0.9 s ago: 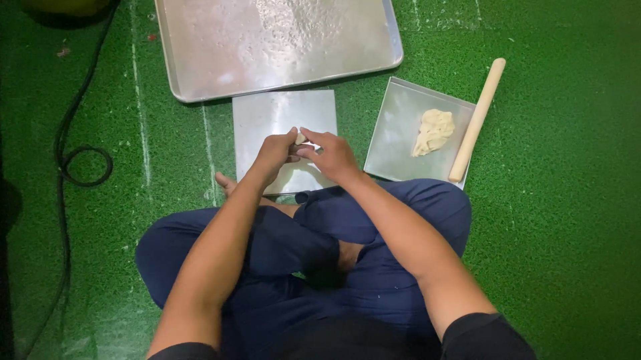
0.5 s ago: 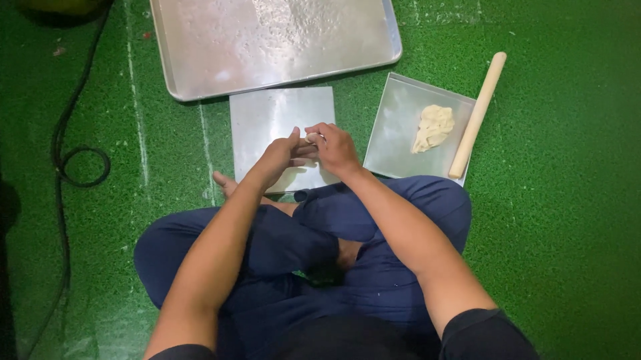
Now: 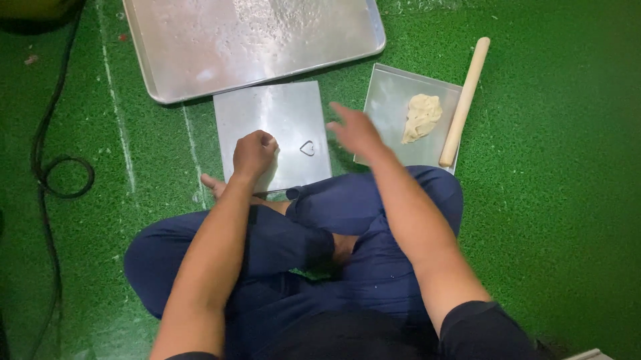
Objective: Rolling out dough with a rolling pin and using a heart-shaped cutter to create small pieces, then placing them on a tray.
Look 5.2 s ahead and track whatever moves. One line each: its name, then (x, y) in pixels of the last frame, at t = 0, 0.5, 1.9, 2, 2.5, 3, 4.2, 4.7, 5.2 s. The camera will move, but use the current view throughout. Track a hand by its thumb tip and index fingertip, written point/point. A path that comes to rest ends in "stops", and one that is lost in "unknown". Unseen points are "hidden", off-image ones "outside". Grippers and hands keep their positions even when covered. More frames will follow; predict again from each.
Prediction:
wooden rolling pin: (465, 102) (464, 103) (476, 36) (425, 40) (300, 126) (298, 130) (304, 139) (313, 129) (268, 165)
heart-shaped metal cutter: (307, 149) (307, 149) (209, 149) (208, 154) (207, 159) (203, 148) (199, 135) stops
small piece of dough: (273, 146) hidden (272, 160) stops
left hand: (274, 144)/(270, 140) (281, 144)/(280, 127) (203, 139)/(198, 139) (198, 138)/(192, 137) (204, 153)/(197, 154) (189, 149)/(183, 142) (233, 173)/(222, 161) (220, 170)/(221, 169) (246, 158)/(239, 140)
right hand: (331, 125)/(335, 104) (453, 105)/(465, 102) (444, 81)/(463, 69) (413, 86)/(430, 67) (324, 136)/(325, 127) (322, 139)/(324, 132) (327, 141)/(329, 136) (333, 135)/(337, 134) (298, 159)/(296, 151)

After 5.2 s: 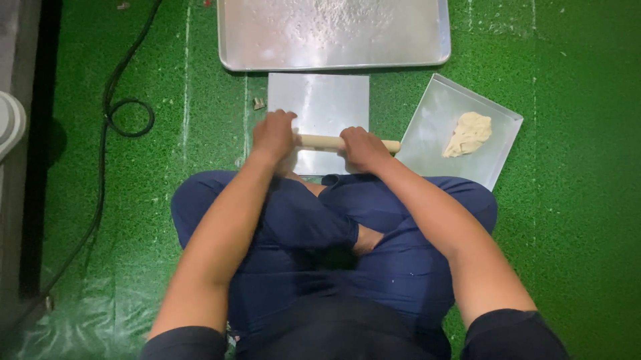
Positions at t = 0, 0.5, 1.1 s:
left hand: (295, 136)/(292, 118) (282, 143)/(283, 143) (292, 131)/(277, 102)
right hand: (344, 148)/(343, 140) (333, 153)/(335, 144) (330, 113)/(342, 91)

